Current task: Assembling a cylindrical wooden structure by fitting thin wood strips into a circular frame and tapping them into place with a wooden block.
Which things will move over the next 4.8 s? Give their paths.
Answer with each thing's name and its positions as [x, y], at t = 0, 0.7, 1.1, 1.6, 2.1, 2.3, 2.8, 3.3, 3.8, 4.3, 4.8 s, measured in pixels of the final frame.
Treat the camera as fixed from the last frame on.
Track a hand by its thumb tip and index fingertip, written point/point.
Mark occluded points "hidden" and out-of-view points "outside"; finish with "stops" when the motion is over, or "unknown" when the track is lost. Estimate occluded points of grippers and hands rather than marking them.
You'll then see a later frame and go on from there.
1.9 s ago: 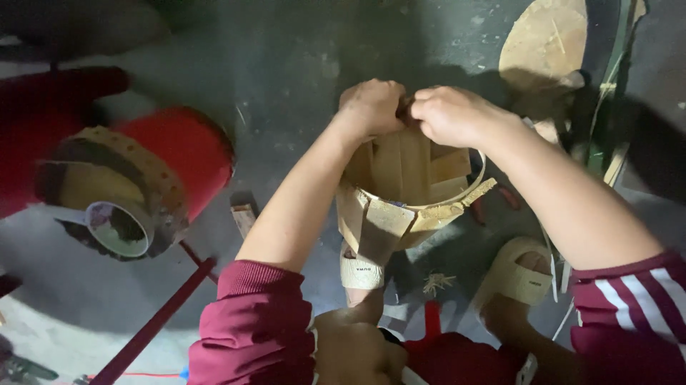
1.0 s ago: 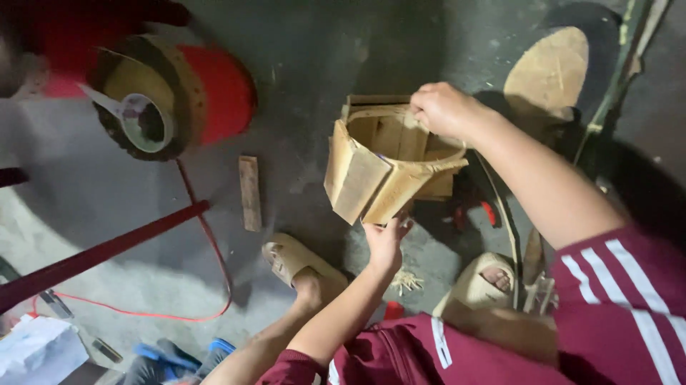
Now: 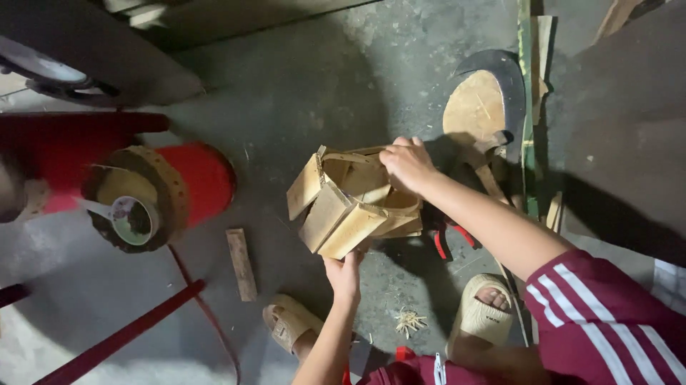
claw hammer with black grip: [499, 197] [499, 197] [499, 197] [499, 197] [499, 197] [499, 197] [499, 197] [509, 206] [515, 207] [490, 183] [481, 184]
left hand: [354, 244]/[334, 239] [409, 238]/[406, 228] [392, 172]/[380, 160] [382, 161]/[379, 160] [381, 161]/[380, 158] [386, 162]/[383, 161] [385, 160]/[384, 160] [387, 160]/[385, 159] [385, 160]/[384, 158] [388, 158]/[386, 157] [380, 165]/[378, 161]
right hand: [386, 165]/[385, 163] [387, 157]/[385, 156] [383, 157]/[382, 156] [387, 154]/[385, 150] [385, 161]/[388, 159] [387, 162]/[388, 160] [388, 152]/[384, 146] [490, 198]/[503, 179] [487, 190]/[495, 182] [441, 170]/[443, 178] [425, 175]/[432, 166]

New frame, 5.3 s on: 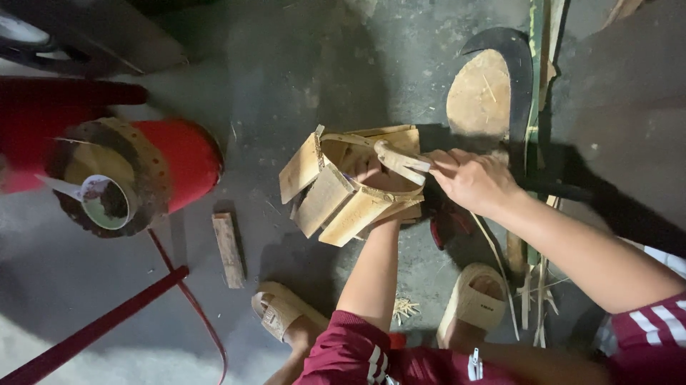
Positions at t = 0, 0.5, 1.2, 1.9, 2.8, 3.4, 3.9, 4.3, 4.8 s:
left hand: [391, 162]/[382, 156] [395, 170]/[377, 159] [415, 173]/[385, 150] [393, 149]/[387, 149] [384, 154]/[382, 155] [390, 150]/[383, 150] [383, 155]/[385, 154] stops

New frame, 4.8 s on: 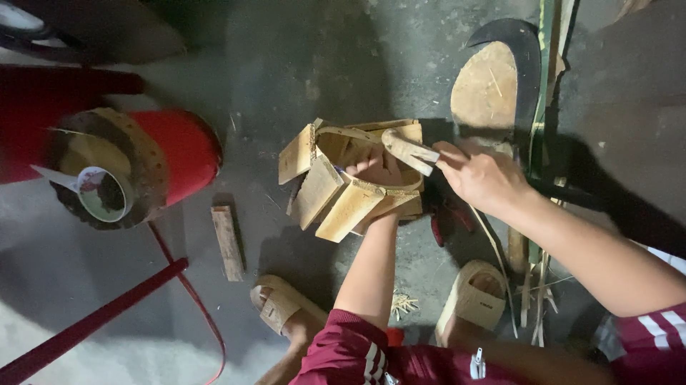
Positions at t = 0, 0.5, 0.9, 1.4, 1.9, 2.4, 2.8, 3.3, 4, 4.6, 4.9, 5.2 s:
claw hammer with black grip: [499, 178] [504, 179] [449, 186] [451, 180] [452, 178] [455, 178] [453, 175] [452, 177] [451, 179] [452, 179] [453, 179] [499, 168]
left hand: [387, 148]/[384, 144] [385, 145]/[383, 145] [387, 143]/[385, 144] [384, 148]/[384, 148] [378, 155]/[378, 156] [388, 171]/[386, 163] [400, 181]/[387, 170] [392, 181]/[381, 170] [388, 146]/[390, 147] stops
right hand: [446, 164]/[438, 150] [452, 158]/[460, 146] [409, 165]/[424, 160] [409, 163]/[417, 155] [412, 165]/[420, 155] [416, 164]/[421, 154] [416, 164]/[421, 153] [417, 160]/[422, 149] [415, 162]/[421, 152] [414, 164]/[420, 153] [411, 163]/[424, 153] [434, 145]/[448, 150]

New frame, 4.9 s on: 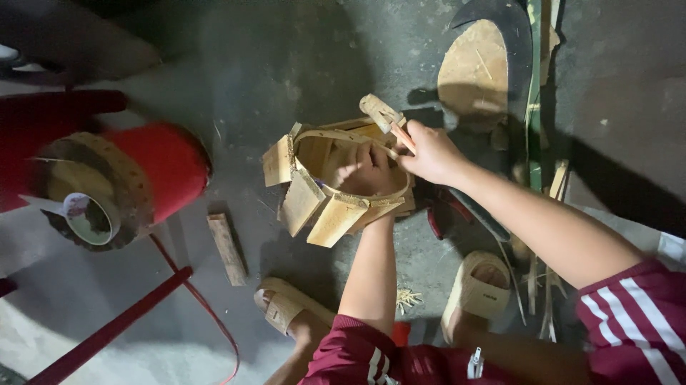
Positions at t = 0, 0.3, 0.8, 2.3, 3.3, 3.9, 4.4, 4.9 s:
claw hammer with black grip: [439, 173] [481, 161] [489, 169] [487, 168] [489, 171] [503, 179] [502, 158] [517, 132]
left hand: [369, 144]/[373, 148] [371, 145]/[374, 148] [396, 153]/[366, 147] [376, 147]/[374, 146] [364, 146]/[370, 146] [374, 146]/[374, 144] [371, 144]/[371, 144] [370, 143]/[370, 143]
right hand: [396, 159]/[410, 148] [416, 140]/[430, 145] [408, 162]/[421, 152] [423, 162]/[428, 151] [415, 160]/[427, 149] [437, 164]/[443, 163] [452, 129]/[462, 116] [479, 118]/[491, 102]

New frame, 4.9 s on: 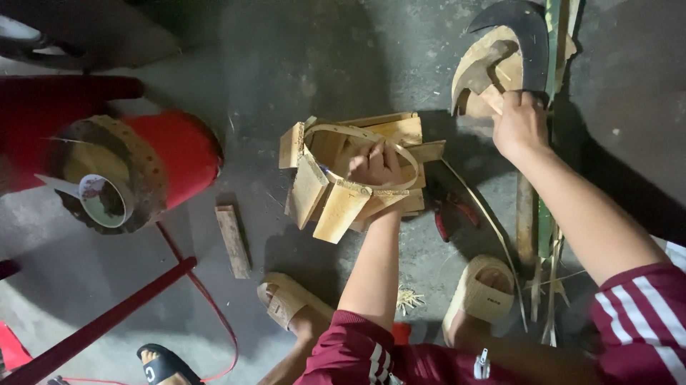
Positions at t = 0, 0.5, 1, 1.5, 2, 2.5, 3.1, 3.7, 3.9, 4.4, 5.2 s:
claw hammer with black grip: [532, 134] [534, 129] [534, 129] [534, 129] [534, 129] [540, 131] [513, 151] [461, 186] [460, 183] [470, 176] [516, 156]
left hand: [384, 139]/[384, 139] [381, 139]/[386, 139] [387, 139]/[386, 138] [402, 136]/[378, 132] [406, 138]/[381, 131] [408, 145]/[384, 136] [407, 145]/[383, 136] [404, 145]/[385, 138] [392, 142]/[384, 139] [390, 142]/[388, 142] [413, 161]/[383, 147]
right hand: [493, 119]/[507, 102] [417, 173]/[417, 164] [424, 167]/[420, 158] [426, 166]/[423, 160] [422, 168]/[423, 162] [491, 119]/[505, 90] [458, 130]/[473, 120] [420, 159]/[427, 154] [421, 159]/[427, 151] [422, 147]/[437, 147] [429, 163]/[447, 151]

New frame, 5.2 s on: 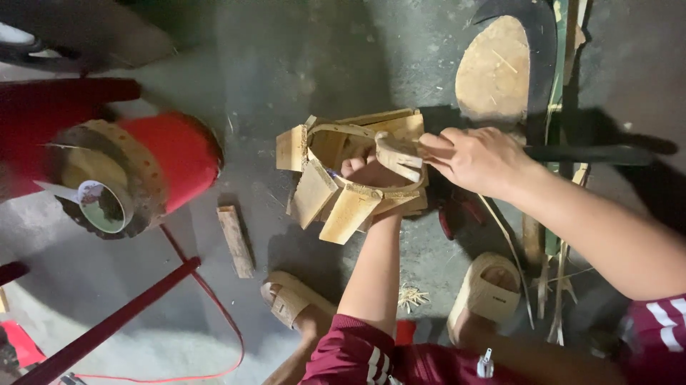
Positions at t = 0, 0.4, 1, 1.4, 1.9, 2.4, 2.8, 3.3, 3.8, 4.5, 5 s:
left hand: [411, 160]/[381, 146] [397, 156]/[382, 145] [406, 160]/[379, 145] [409, 164]/[379, 146] [411, 164]/[381, 145] [408, 163]/[381, 145] [408, 167]/[381, 148] [386, 155]/[387, 147] [417, 169]/[385, 144] [418, 167]/[384, 145] [397, 148]/[386, 147]
right hand: [427, 162]/[445, 150] [425, 162]/[443, 144] [432, 163]/[433, 146] [433, 160]/[433, 144] [435, 162]/[433, 144] [428, 163]/[431, 146] [433, 163]/[434, 146] [435, 163]/[437, 147] [431, 162]/[429, 145] [429, 163]/[435, 148] [432, 150]/[442, 137]

